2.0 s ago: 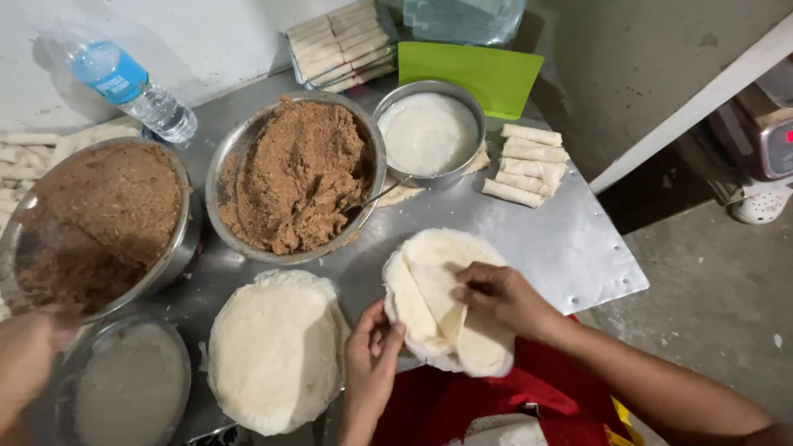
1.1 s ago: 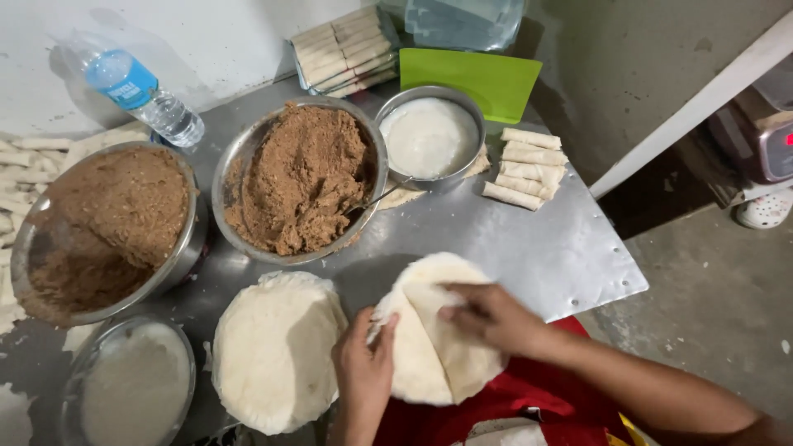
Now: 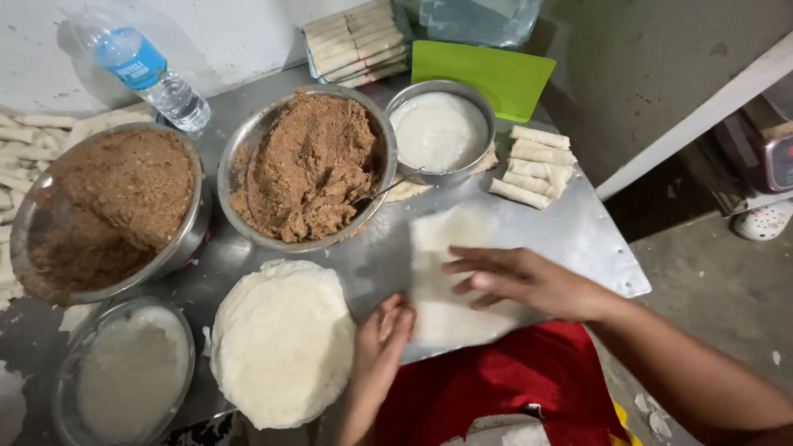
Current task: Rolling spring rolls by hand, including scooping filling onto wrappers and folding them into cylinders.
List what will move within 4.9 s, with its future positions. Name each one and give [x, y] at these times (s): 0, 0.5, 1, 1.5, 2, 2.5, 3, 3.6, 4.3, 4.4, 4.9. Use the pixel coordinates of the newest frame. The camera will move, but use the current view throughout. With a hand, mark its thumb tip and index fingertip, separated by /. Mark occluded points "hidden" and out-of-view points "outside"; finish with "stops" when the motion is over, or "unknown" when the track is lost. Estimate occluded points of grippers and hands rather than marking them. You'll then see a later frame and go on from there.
thin spring roll wrapper: [456, 275] [441, 279] [436, 278] [445, 284] [440, 311] [442, 334] [444, 330] [435, 329] [483, 233] [492, 245] [463, 295]
left hand: [407, 313]/[399, 295] [403, 309]/[401, 314] [408, 319]/[405, 309] [403, 307]/[398, 295] [382, 318]/[386, 313] [415, 308]/[408, 305] [379, 317]/[383, 317] [395, 311]/[396, 305] [240, 338]/[245, 354] [260, 347]/[220, 328] [410, 286]/[407, 284]
right hand: [476, 283]/[448, 251] [445, 315]/[441, 313] [445, 296]/[442, 293] [429, 312]/[421, 310] [436, 281]/[428, 273] [431, 305]/[425, 294] [445, 285]/[448, 287] [444, 286]/[431, 284] [523, 208]/[510, 210] [498, 252]/[489, 253] [462, 249]/[465, 241]

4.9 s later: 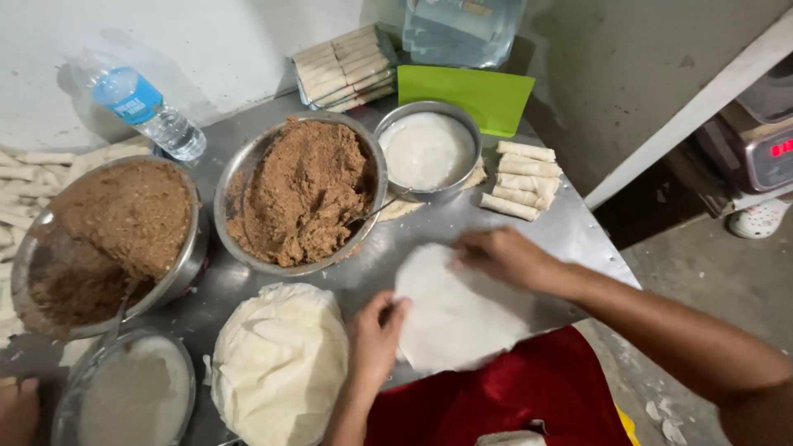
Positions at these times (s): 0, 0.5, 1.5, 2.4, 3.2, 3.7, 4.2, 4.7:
metal spoon: [374, 212] [374, 212] [357, 213] [411, 257] [450, 276] [378, 208] [372, 214] [372, 214]
thin spring roll wrapper: [458, 310] [423, 296] [423, 296] [423, 296] [423, 296] [423, 296] [412, 267] [421, 283]
left hand: [406, 303]/[403, 301] [425, 374]/[405, 348] [414, 378]/[404, 356] [411, 357]/[395, 323] [430, 363]/[418, 334] [417, 331]/[418, 340] [409, 293]/[408, 280] [430, 335]/[425, 321]
right hand: [454, 264]/[456, 256] [427, 197]/[423, 186] [379, 206]/[376, 211] [419, 251]/[419, 240] [461, 265]/[466, 266] [417, 213]/[399, 202] [414, 290]/[418, 274] [442, 320]/[427, 307]

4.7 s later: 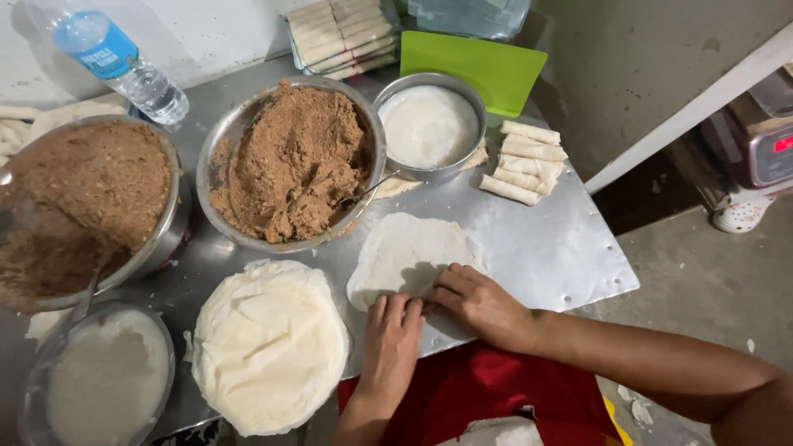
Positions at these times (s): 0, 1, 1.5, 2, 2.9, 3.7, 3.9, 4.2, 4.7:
thin spring roll wrapper: [415, 266] [444, 304] [440, 296] [435, 282] [429, 272] [417, 249] [414, 246] [434, 279] [523, 131]
thin spring roll wrapper: [270, 346] [270, 346] [270, 346] [270, 346] [270, 346] [270, 346] [270, 346] [270, 346] [271, 327]
left hand: [422, 319]/[418, 305] [406, 356]/[413, 334] [442, 344]/[455, 328] [436, 333]/[447, 321] [424, 298]/[427, 284] [416, 265]/[405, 231] [411, 259]/[405, 232] [423, 297]/[417, 276] [288, 346]/[281, 337]
right hand: [436, 306]/[421, 292] [506, 329]/[482, 305] [489, 345]/[467, 317] [470, 315]/[450, 302] [459, 288]/[442, 278] [420, 277]/[408, 222] [415, 257]/[406, 223] [450, 273]/[443, 262] [537, 119]/[530, 135]

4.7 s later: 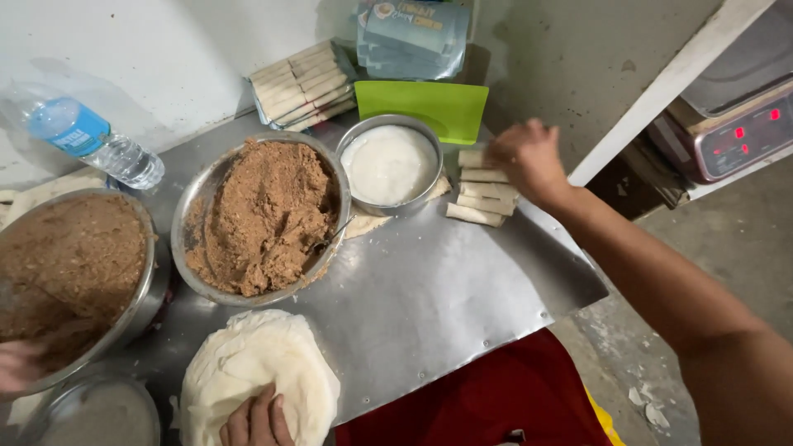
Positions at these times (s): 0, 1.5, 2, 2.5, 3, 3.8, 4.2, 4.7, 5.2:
metal spoon: [336, 234] [336, 234] [336, 234] [336, 234] [325, 239] [326, 234] [411, 282] [439, 296] [421, 285]
thin spring roll wrapper: [260, 378] [404, 311] stops
left hand: [277, 395]/[269, 387] [377, 351]/[356, 319] [394, 392]/[396, 377] [388, 396]/[394, 379] [290, 364]/[274, 344] [287, 365]/[273, 347] [397, 347]/[384, 324] [431, 346]/[389, 303] [398, 377]/[406, 357]
right hand: [492, 147]/[488, 162] [382, 211]/[379, 185] [374, 303]/[387, 298] [396, 392]/[355, 339] [331, 223]/[328, 225] [347, 217]/[322, 223] [408, 286]/[416, 265] [441, 290]/[461, 274] [425, 274]/[440, 275]

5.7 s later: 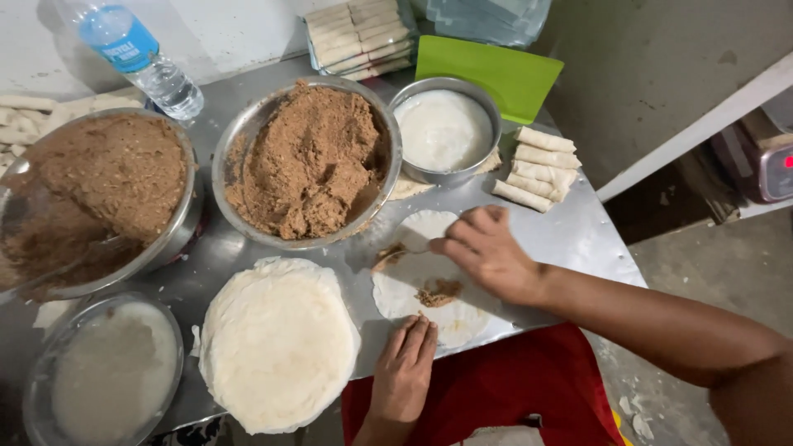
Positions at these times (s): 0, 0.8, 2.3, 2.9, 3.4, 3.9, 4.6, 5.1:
metal spoon: [413, 251] [369, 178] [398, 173] stops
thin spring roll wrapper: [436, 280] [428, 261] [457, 302] [458, 295] [452, 281] [448, 280] [442, 264] [434, 252]
left hand: [426, 343]/[435, 327] [400, 249]/[399, 244] [422, 370]/[427, 335] [449, 340]/[458, 330] [441, 329]/[452, 311] [438, 310]/[433, 295] [425, 313]/[435, 278] [425, 274]/[416, 242]
right hand: [451, 238]/[433, 244] [403, 205]/[388, 193] [510, 332]/[497, 304] [498, 332]/[483, 316] [483, 321]/[464, 306] [471, 299]/[462, 282] [464, 302]/[448, 267] [436, 270]/[427, 228]

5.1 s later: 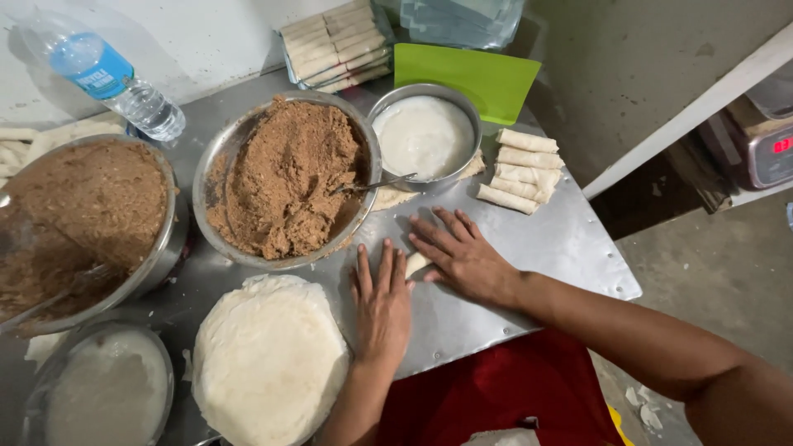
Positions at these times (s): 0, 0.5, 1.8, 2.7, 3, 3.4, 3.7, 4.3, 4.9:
thin spring roll wrapper: [418, 263] [474, 204] [525, 161] stops
small bunch of round wrappers: [271, 359] [271, 359] [271, 364] [435, 302] [435, 295] [442, 290] stops
left hand: [412, 284]/[401, 252] [402, 310]/[377, 284] [362, 376]/[319, 339] [359, 325]/[364, 313] [391, 312]/[396, 298] [404, 315]/[399, 319] [430, 327]/[407, 304] [423, 328]/[412, 304] [420, 329]/[408, 308]
right hand: [422, 280]/[411, 238] [534, 182]/[529, 186] [481, 262]/[470, 238] [494, 280]/[469, 296] [459, 336]/[451, 308] [422, 323]/[421, 318] [429, 318]/[425, 319] [432, 331]/[430, 312] [439, 319]/[432, 319]

